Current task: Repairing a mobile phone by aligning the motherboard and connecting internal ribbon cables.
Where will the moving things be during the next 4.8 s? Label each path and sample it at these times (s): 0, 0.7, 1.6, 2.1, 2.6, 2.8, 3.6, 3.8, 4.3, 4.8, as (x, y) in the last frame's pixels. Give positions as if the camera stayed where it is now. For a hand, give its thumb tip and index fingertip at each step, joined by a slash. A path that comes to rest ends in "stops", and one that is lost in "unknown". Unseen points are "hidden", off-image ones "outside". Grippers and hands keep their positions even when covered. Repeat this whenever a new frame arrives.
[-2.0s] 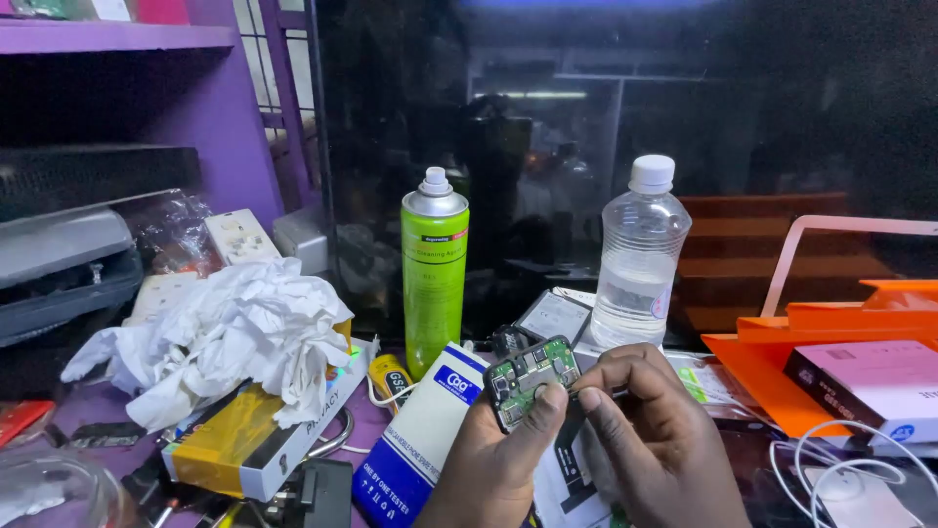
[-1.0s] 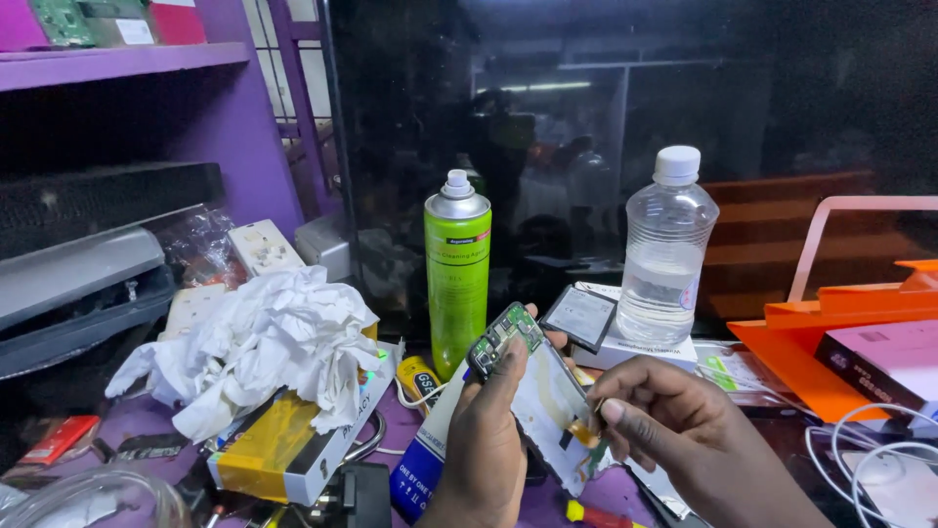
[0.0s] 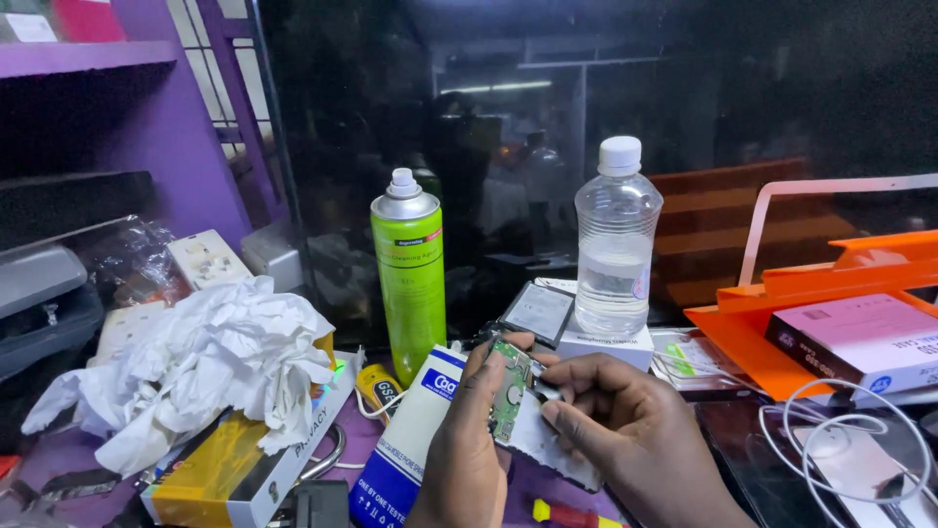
left hand: (498, 355)/(530, 336) (501, 368)/(531, 346) (507, 380)/(531, 351) (504, 381)/(526, 352) (516, 398)/(526, 357) (527, 405)/(526, 360) (525, 398)/(532, 367) (526, 403)/(530, 370) (530, 412)/(538, 377) (540, 405)/(542, 379)
right hand: (546, 412)/(540, 379) (558, 404)/(551, 371) (567, 408)/(562, 381) (569, 406)/(557, 376) (566, 412)/(554, 382) (563, 411)/(554, 386) (557, 423)/(560, 388) (550, 420)/(557, 394) (550, 417)/(552, 396) (549, 404)/(559, 408)

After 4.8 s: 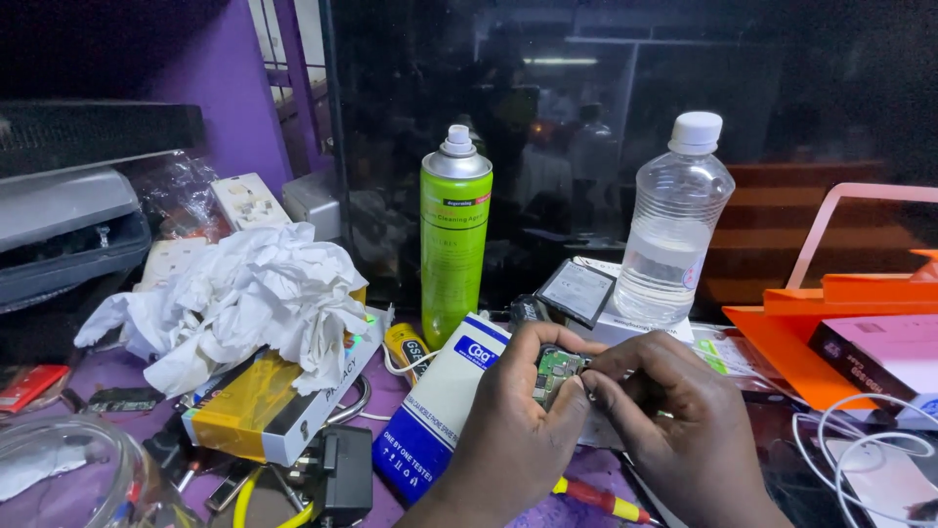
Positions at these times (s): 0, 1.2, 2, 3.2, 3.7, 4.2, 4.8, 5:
opened smartphone with exposed motherboard: (575, 386) (583, 391) (590, 399) (581, 395) (579, 402) (595, 430) stops
left hand: (583, 379)/(587, 355) (591, 401)/(599, 355) (609, 420)/(613, 358) (583, 400)/(593, 366) (577, 404)/(589, 371) (582, 390)/(568, 353) (599, 404)/(578, 338) (597, 398)/(580, 361)
right hand: (589, 380)/(598, 386) (601, 382)/(603, 365) (608, 389)/(611, 364) (588, 390)/(596, 375) (584, 390)/(595, 383) (598, 380)/(588, 374) (607, 375)/(603, 384) (602, 381)/(604, 384)

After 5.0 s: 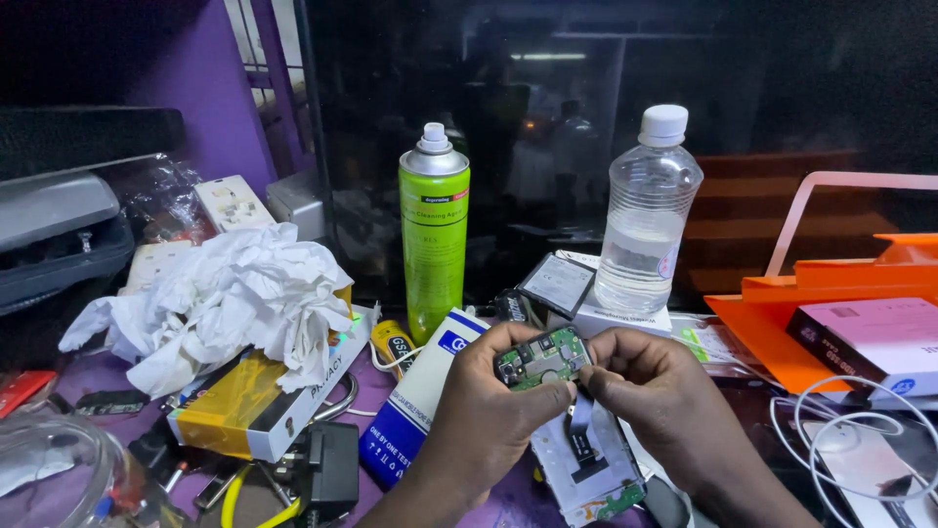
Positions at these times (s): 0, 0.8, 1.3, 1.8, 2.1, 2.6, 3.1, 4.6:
opened smartphone with exposed motherboard: (572, 425) (560, 430) (559, 434) (555, 436) (553, 438) (557, 432) (566, 436) (554, 413)
left hand: (571, 388)/(555, 353) (560, 389)/(551, 366) (560, 398)/(554, 369) (555, 390)/(545, 350) (558, 390)/(546, 359) (553, 384)/(538, 351) (549, 387)/(554, 364) (535, 364)/(526, 351)
right hand: (579, 371)/(580, 375) (574, 378)/(574, 380) (572, 390)/(589, 390) (571, 381)/(576, 382) (566, 385)/(584, 394) (575, 382)/(564, 371) (567, 384)/(555, 371) (552, 376)/(573, 415)

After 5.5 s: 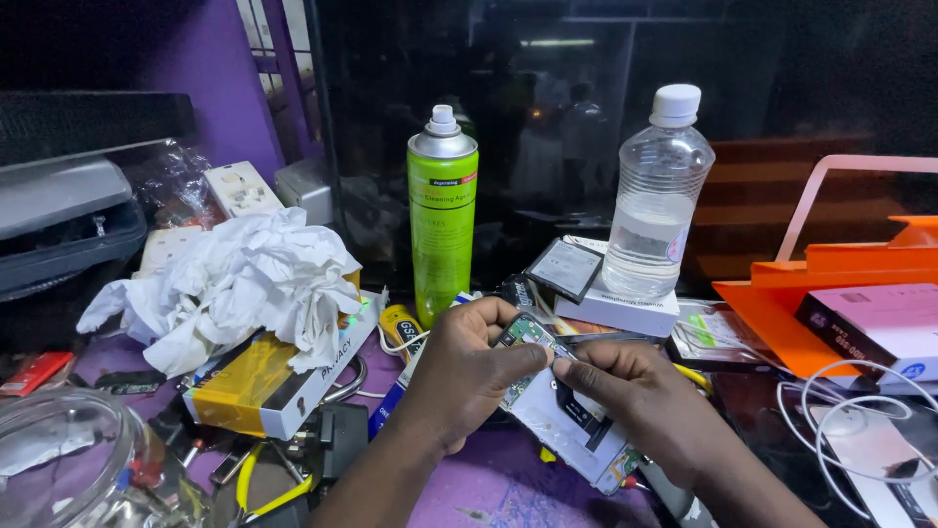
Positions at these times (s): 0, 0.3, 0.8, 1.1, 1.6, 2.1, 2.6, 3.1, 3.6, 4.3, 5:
right hand: (551, 362)/(574, 402) (554, 362)/(574, 407) (552, 363)/(588, 406) (556, 370)/(582, 405) (553, 371)/(561, 407) (548, 354)/(597, 407) (548, 393)/(552, 402) (553, 375)/(577, 411) (552, 363)/(576, 406) (556, 364)/(558, 406) (549, 360)/(573, 408)

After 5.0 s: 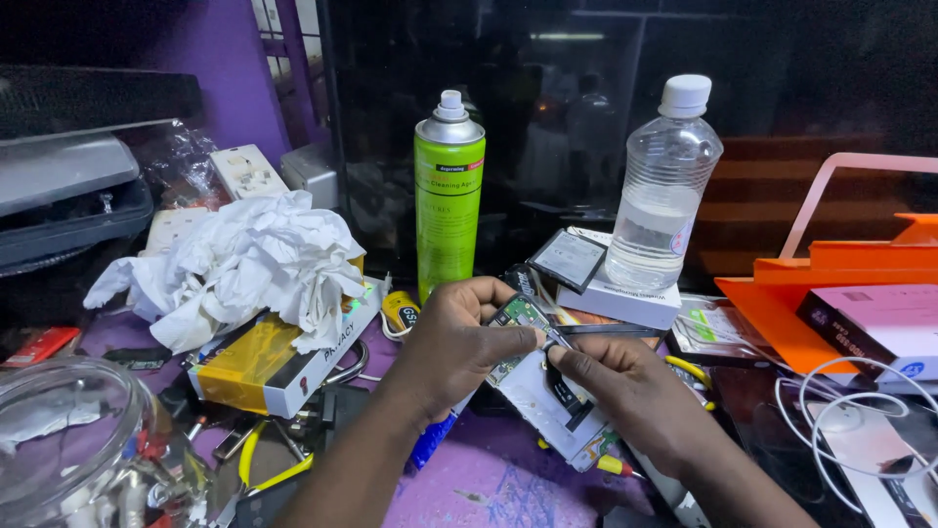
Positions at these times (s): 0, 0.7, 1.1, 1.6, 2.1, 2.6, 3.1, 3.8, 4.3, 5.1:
opened smartphone with exposed motherboard: (553, 384) (541, 342) (535, 332) (552, 343) (552, 347) (554, 351) (551, 355) (546, 378) (552, 373) (558, 348)
left hand: (545, 336)/(535, 321) (519, 300)/(504, 286) (526, 300)/(509, 298) (543, 312)/(533, 302) (541, 313)/(529, 302) (545, 317)/(533, 306) (546, 318)/(536, 303) (543, 332)/(539, 313) (546, 329)/(547, 304) (576, 365)/(546, 299)
right hand: (549, 348)/(572, 396) (562, 358)/(566, 326) (553, 359)/(564, 338) (568, 340)/(563, 333) (575, 342)/(565, 334) (567, 354)/(568, 343) (572, 347)/(561, 333) (559, 358)/(558, 346) (560, 354)/(562, 344) (585, 322)/(585, 314)

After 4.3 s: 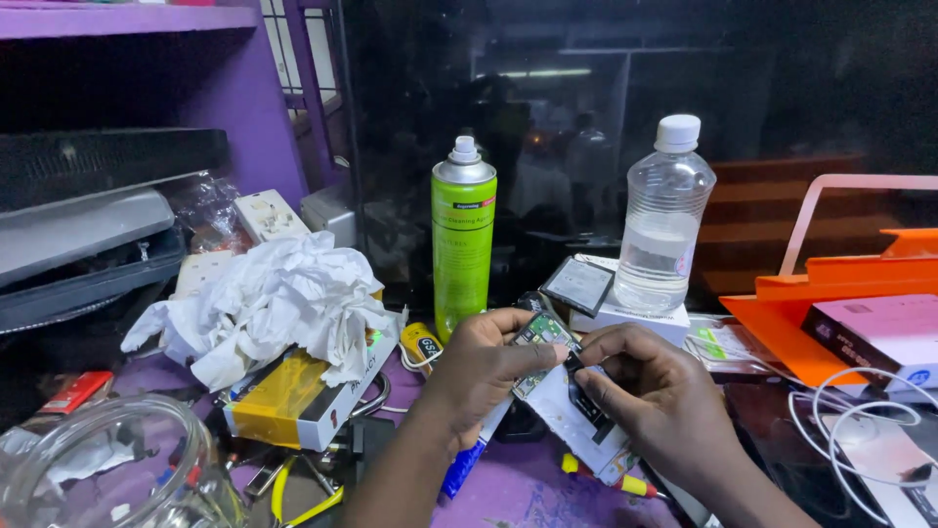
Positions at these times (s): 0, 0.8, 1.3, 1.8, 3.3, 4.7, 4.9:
opened smartphone with exposed motherboard: (575, 396) (578, 371) (566, 355) (562, 354) (572, 382) stops
left hand: (567, 353)/(564, 329) (597, 386)/(563, 324) (573, 350)/(575, 329) (572, 340)/(566, 327) (603, 374)/(585, 347) (600, 367)/(586, 344) (597, 360)/(589, 344)
right hand: (580, 377)/(581, 368) (602, 345)/(601, 338) (595, 355)/(591, 356) (593, 358)/(603, 346) (608, 354)/(608, 302) (600, 363)/(601, 305) (598, 367)/(599, 306)

